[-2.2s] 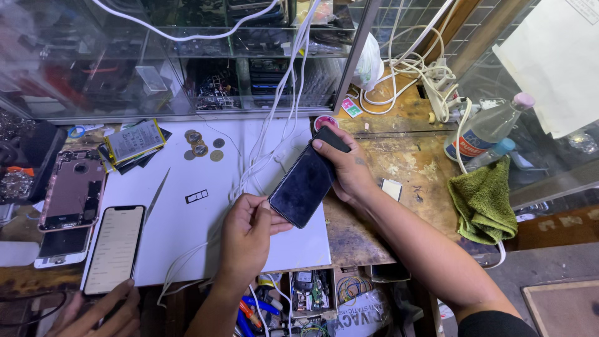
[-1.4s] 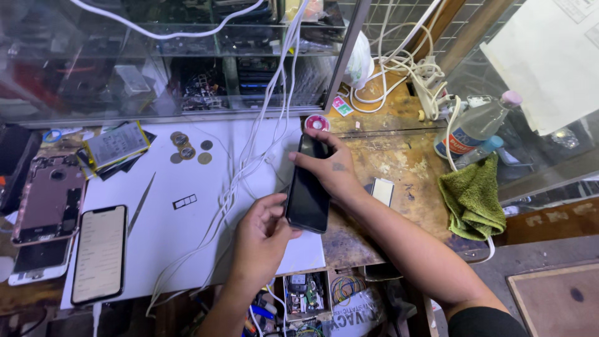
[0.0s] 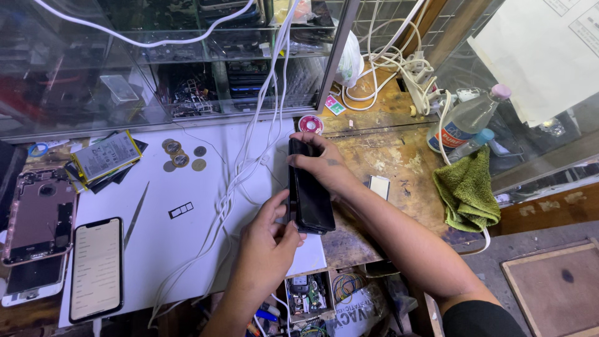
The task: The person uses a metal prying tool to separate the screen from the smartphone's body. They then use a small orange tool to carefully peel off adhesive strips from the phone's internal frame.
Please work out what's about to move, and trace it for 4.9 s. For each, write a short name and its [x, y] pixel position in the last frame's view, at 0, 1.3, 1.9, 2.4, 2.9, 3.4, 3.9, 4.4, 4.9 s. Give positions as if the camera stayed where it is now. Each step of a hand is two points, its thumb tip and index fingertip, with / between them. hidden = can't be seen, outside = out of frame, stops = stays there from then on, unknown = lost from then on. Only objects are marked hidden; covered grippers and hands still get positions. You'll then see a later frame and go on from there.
black smartphone body: [313, 187] [336, 172] [339, 172] [335, 176] [331, 180] [334, 181] [336, 179] [331, 183] [330, 192]
phone back cover with orange flex cable: [291, 189] [296, 188] [292, 186] [289, 191] [285, 196] [286, 208] [222, 263] [107, 260] [129, 247]
small black motherboard cover with white sticker: hidden [347, 197] [352, 197] [347, 203] [344, 208] [348, 208] [361, 199] stops
left hand: [296, 225]/[287, 192] [287, 224]/[273, 195] [282, 228]/[269, 196] [280, 221]/[265, 194] [273, 212]/[256, 190] [270, 226]/[255, 199] [190, 291]/[179, 262] [90, 280]/[70, 261] [108, 275]/[68, 250]
right hand: [291, 161]/[290, 140] [341, 133]/[316, 127] [342, 134]/[315, 126] [337, 137]/[308, 129] [333, 140]/[304, 135] [333, 139]/[307, 135] [329, 140]/[298, 138] [319, 146]/[284, 153] [312, 156]/[280, 174]

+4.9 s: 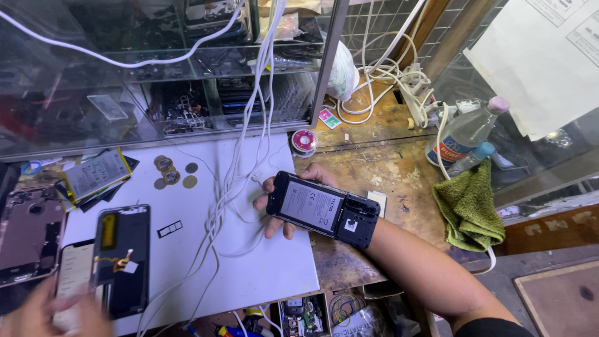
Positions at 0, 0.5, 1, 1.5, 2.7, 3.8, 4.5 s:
black smartphone body: [323, 210] [324, 216] [278, 194] [284, 209] [290, 236] [285, 231] [291, 230]
small black motherboard cover with white sticker: [357, 222] [356, 219] [282, 166] [271, 175] [260, 210] [256, 204] [248, 203]
left hand: [100, 291]/[61, 265] [338, 247]/[348, 190] [303, 192]/[257, 171] [272, 207]/[253, 170] [264, 238]/[270, 188] [261, 231]/[233, 201] [233, 216]/[230, 209]
right hand: [305, 172]/[272, 191] [302, 185]/[272, 208] [302, 169]/[257, 194] [306, 161]/[252, 215] [287, 182]/[257, 250] [290, 184]/[262, 242] [293, 180]/[251, 241]

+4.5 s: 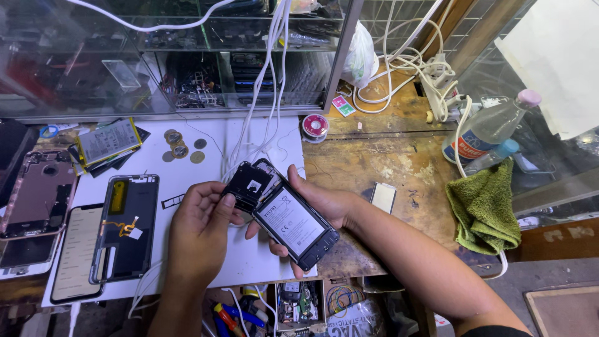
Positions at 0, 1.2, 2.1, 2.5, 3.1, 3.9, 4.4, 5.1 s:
small black motherboard cover with white sticker: [248, 185] [256, 185] [256, 187] [258, 182] [257, 181] [255, 180] [262, 184] [267, 176]
left hand: [231, 197]/[229, 190] [241, 189]/[235, 180] [252, 186]/[245, 178] [245, 173]/[247, 166] [244, 173]/[245, 165] [249, 174]/[245, 164] [254, 176]/[250, 166] [241, 239]/[239, 228]
right hand: [294, 164]/[247, 224] [292, 173]/[252, 231] [290, 171]/[257, 223] [286, 168]/[252, 219] [286, 169]/[253, 220] [286, 171]/[251, 217] [284, 170]/[252, 210] [289, 165]/[252, 194]

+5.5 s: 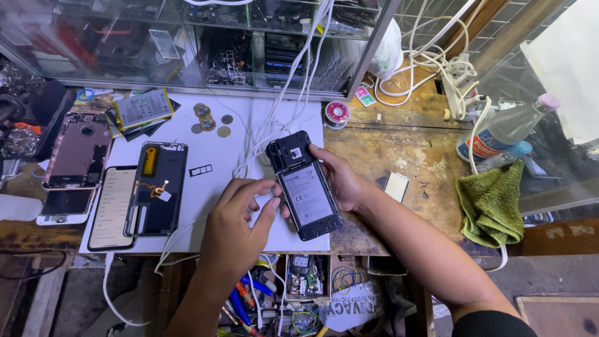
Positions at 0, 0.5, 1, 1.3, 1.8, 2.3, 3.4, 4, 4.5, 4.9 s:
black smartphone body: [304, 185] [312, 178] [321, 172] [329, 162] [327, 201] [320, 209] [287, 216] [286, 219] [282, 223] [285, 217]
small black motherboard cover with white sticker: [290, 153] [299, 146] [309, 138] [319, 128] [350, 176] [345, 188] [315, 216] [316, 219] [317, 224] [317, 214]
orange screwdriver with yellow cap: hidden hidden hidden hidden hidden hidden hidden [235, 290] [222, 299] [223, 189]
right hand: [314, 145]/[281, 172] [320, 141]/[282, 162] [328, 134]/[288, 152] [338, 129]/[303, 140] [353, 191]/[329, 190] [347, 202]/[331, 217] [342, 237]/[346, 251] [334, 247]/[338, 261] [308, 225]/[311, 225] [264, 247]/[259, 225]

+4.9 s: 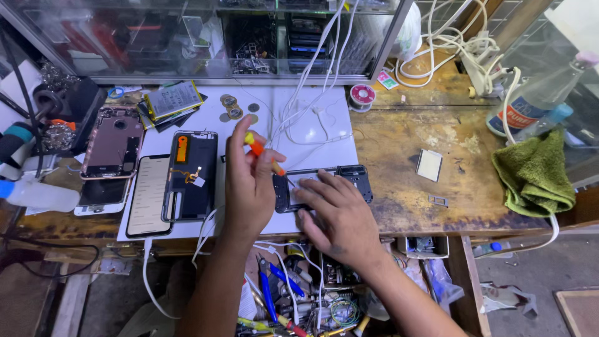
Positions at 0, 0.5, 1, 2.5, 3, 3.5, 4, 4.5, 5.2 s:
orange screwdriver with yellow cap: [265, 156] [259, 161] [265, 162] [285, 168] [295, 168] [296, 166] [281, 169] stops
left hand: [269, 154]/[252, 120] [263, 158]/[250, 136] [270, 159]/[261, 136] [303, 169]/[296, 149] [307, 168]/[303, 153] [301, 172]/[296, 155] [289, 173]/[281, 151] [282, 168]/[279, 147] [282, 175]/[279, 151]

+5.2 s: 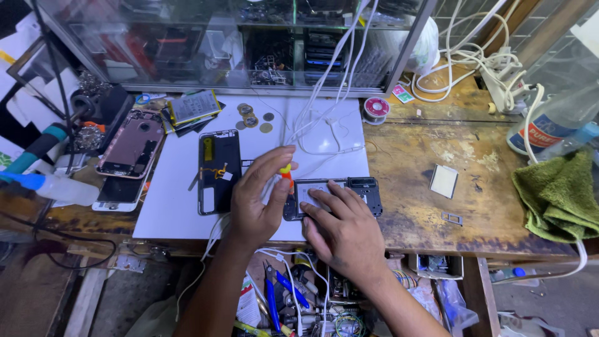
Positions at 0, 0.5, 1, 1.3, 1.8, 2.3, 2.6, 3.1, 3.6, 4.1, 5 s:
orange screwdriver with yellow cap: [286, 176] [285, 177] [285, 176] [286, 174] [275, 170] [281, 170] [278, 172] [283, 175] [282, 173] [274, 171] [283, 183]
left hand: [289, 183]/[287, 159] [287, 175]/[286, 153] [291, 177]/[285, 154] [286, 176]/[284, 151] [274, 169]/[266, 143] [281, 168]/[275, 144] [286, 172]/[273, 147] [287, 173]/[281, 148] [284, 171]/[279, 147] [275, 167]/[266, 140] [286, 181]/[284, 153]

